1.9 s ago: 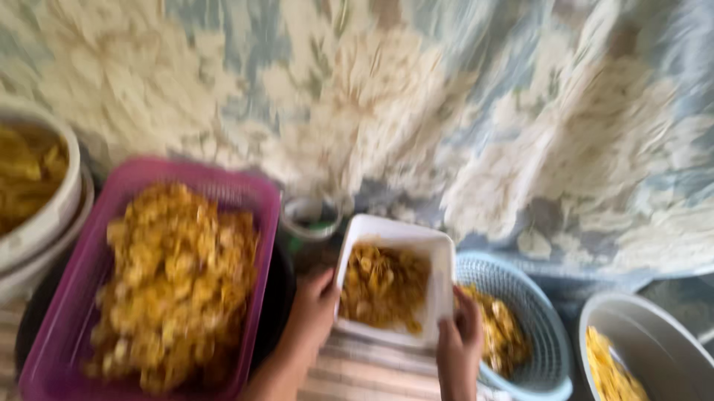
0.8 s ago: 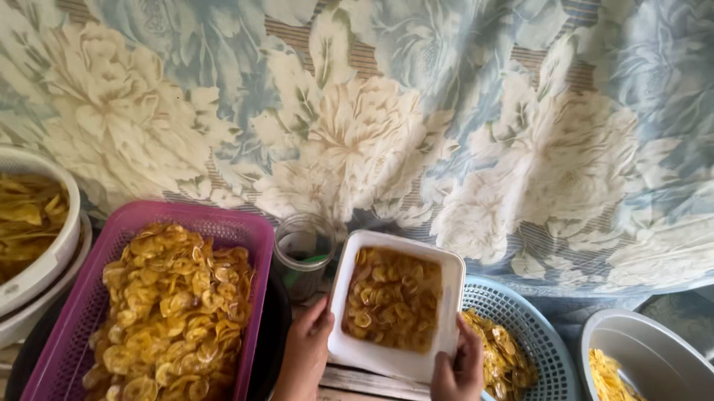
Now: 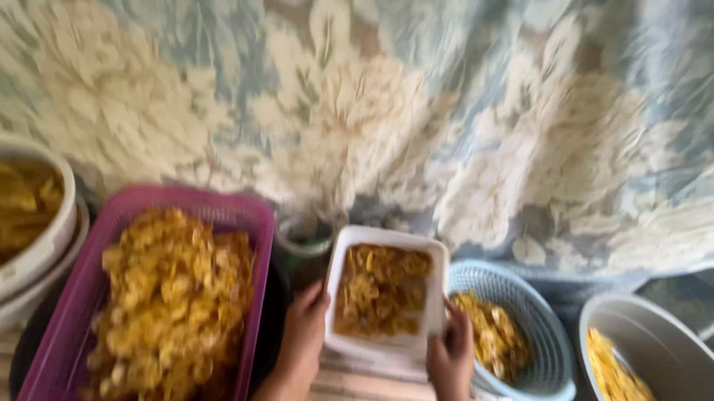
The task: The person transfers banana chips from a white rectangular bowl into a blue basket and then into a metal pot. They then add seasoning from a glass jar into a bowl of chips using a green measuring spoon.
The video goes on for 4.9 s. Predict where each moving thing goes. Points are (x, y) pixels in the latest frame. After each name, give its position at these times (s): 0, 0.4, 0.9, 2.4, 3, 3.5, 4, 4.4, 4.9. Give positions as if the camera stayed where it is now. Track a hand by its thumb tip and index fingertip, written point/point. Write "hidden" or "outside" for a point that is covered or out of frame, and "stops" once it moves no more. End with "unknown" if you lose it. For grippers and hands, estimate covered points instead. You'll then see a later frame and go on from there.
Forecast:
left hand: (327, 295)/(328, 284) (332, 291)/(329, 279) (334, 283)/(335, 270) (330, 290)/(327, 275) (333, 285)/(331, 270) (335, 282)/(332, 266) (335, 284)/(332, 267) (329, 298)/(333, 283) (328, 298)/(329, 283)
right hand: (435, 337)/(445, 302) (442, 324)/(453, 291) (444, 326)/(456, 290) (442, 333)/(450, 299) (444, 337)/(463, 301) (444, 337)/(460, 300) (444, 333)/(462, 298) (443, 333)/(448, 300) (438, 340)/(445, 306)

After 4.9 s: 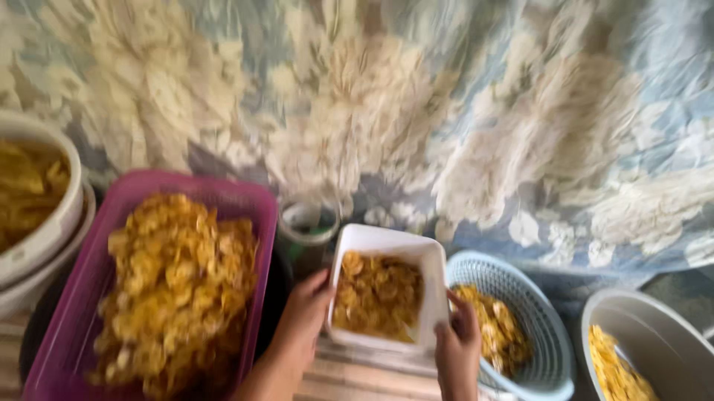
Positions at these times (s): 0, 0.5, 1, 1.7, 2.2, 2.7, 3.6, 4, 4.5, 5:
white rectangular bowl of banana chips: (387, 290) (389, 279) (390, 287) (384, 284) (388, 283) (384, 274) (393, 276) (387, 286) stops

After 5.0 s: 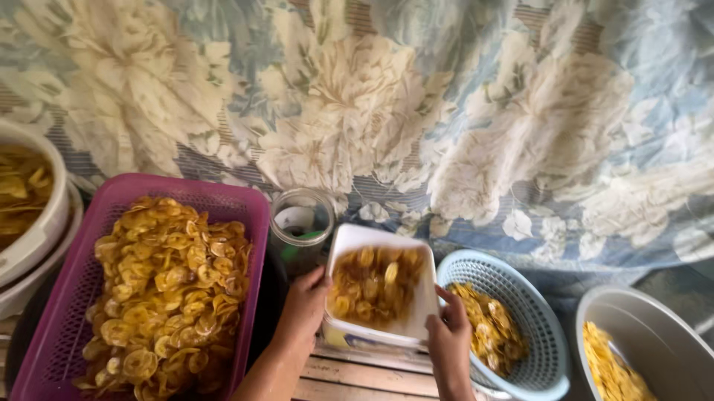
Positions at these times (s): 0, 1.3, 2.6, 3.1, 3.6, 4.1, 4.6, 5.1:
left hand: (330, 281)/(340, 278) (332, 281)/(339, 276) (331, 281)/(330, 267) (330, 283)/(338, 274) stops

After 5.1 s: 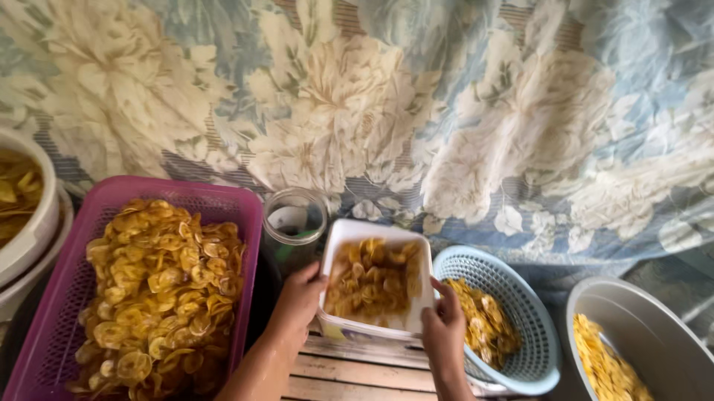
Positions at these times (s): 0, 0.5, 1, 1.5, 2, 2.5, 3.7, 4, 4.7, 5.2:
white rectangular bowl of banana chips: (376, 281) (373, 274) (377, 275) (379, 280) (381, 279) (385, 273) (384, 273) (391, 268) (382, 278) (379, 280)
left hand: (326, 280)/(336, 273) (324, 274)/(333, 266) (325, 273)/(330, 264) (326, 281)/(324, 269) (325, 281)/(325, 267) (326, 274)/(327, 261) (326, 272)/(325, 255) (327, 271)/(325, 257) (328, 273)/(328, 257) (323, 280)/(323, 265)
right hand: (427, 315)/(431, 283) (425, 313)/(430, 283) (425, 316)/(432, 287) (429, 319)/(436, 289) (428, 319)/(438, 288) (431, 317)/(444, 285) (437, 309)/(448, 277) (440, 314)/(455, 282) (434, 309)/(442, 275) (433, 311)/(440, 277)

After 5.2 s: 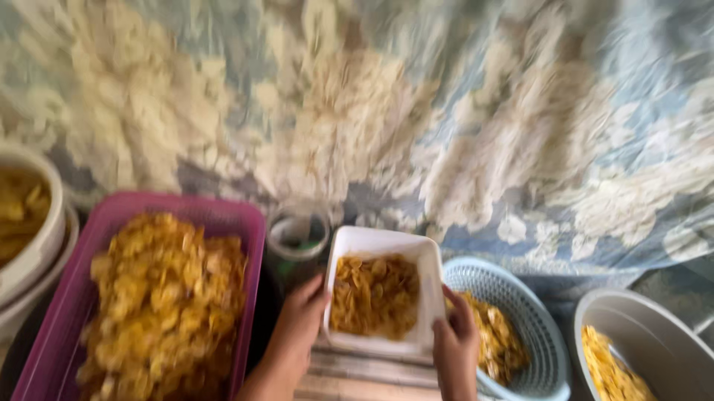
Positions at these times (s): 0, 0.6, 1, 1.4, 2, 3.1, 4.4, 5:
white rectangular bowl of banana chips: (383, 293) (391, 282) (381, 298) (389, 283) (381, 294) (387, 284) (387, 284) (385, 279)
left hand: (328, 293)/(327, 278) (330, 282)/(328, 267) (329, 292)/(329, 277) (328, 284)/(329, 269) (332, 288)/(339, 282) (331, 282)/(331, 268) stops

